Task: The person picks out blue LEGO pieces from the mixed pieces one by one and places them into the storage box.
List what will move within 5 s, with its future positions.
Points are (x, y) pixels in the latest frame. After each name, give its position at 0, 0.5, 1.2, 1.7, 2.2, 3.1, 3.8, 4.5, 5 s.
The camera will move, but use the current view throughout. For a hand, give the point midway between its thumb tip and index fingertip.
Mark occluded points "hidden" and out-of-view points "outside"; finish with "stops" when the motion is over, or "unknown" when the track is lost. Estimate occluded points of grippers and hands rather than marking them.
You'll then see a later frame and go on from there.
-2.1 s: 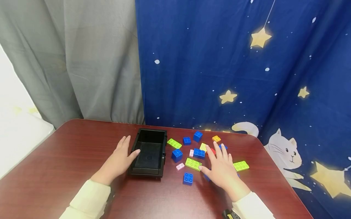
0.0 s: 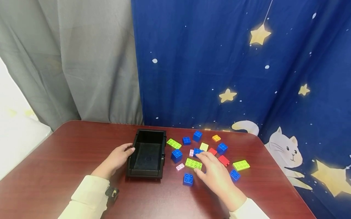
blue square LEGO brick: (188, 179) (188, 179) (188, 179) (188, 178) (188, 178) (188, 175) (179, 172) (163, 165) (150, 165)
right hand: (192, 164) (189, 167) (184, 178) (183, 179) (183, 180) (183, 178) (173, 174) (159, 167) (145, 167)

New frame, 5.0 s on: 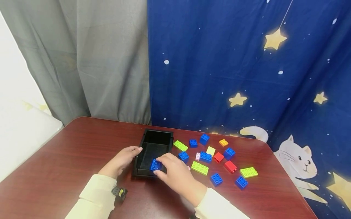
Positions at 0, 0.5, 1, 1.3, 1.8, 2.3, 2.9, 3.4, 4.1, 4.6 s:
blue square LEGO brick: (156, 165) (149, 162) (147, 160) (147, 159) (145, 160) (143, 162) (142, 163) (142, 164) stops
right hand: (152, 167) (145, 163) (143, 161) (142, 160) (141, 161) (140, 164) stops

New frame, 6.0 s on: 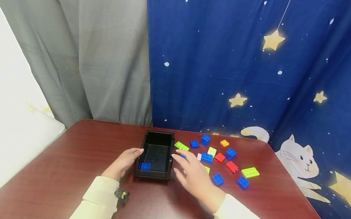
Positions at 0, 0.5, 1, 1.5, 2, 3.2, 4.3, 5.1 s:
blue square LEGO brick: (218, 179) (218, 179) (218, 179) (218, 179) (218, 179) (217, 180) (207, 169) (184, 166)
right hand: (170, 163) (186, 164) (198, 167) (206, 174) (209, 181) (211, 183) (202, 172) (178, 168)

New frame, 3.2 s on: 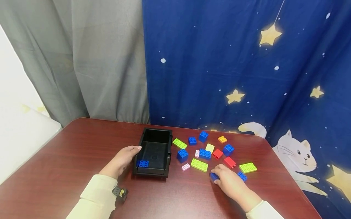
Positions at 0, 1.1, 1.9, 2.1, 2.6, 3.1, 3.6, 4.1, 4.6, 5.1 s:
blue square LEGO brick: (215, 176) (205, 166) (182, 163) (177, 163) (160, 168) (155, 162) (155, 159) (155, 157) (153, 156) hidden
right hand: (209, 179) (200, 169) (176, 165) (171, 166) (153, 170) (149, 165) (149, 161) (148, 160) (147, 159) (147, 163)

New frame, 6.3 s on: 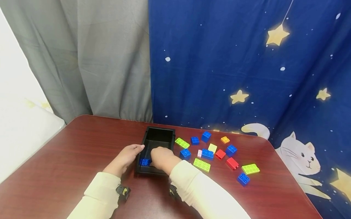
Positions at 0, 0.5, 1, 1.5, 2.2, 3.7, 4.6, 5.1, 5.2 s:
right hand: (149, 165) (148, 164) (147, 165) (148, 165) (149, 166) (156, 150) (173, 147) (177, 150) (177, 150)

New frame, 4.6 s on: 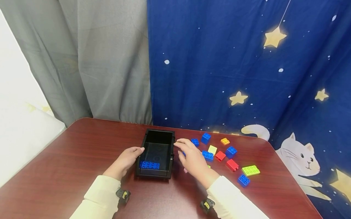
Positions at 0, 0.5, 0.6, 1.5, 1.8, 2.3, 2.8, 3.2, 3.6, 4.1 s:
right hand: (172, 149) (177, 151) (177, 152) (177, 156) (177, 157) (178, 158) (178, 158) (179, 157) (182, 155) (183, 151)

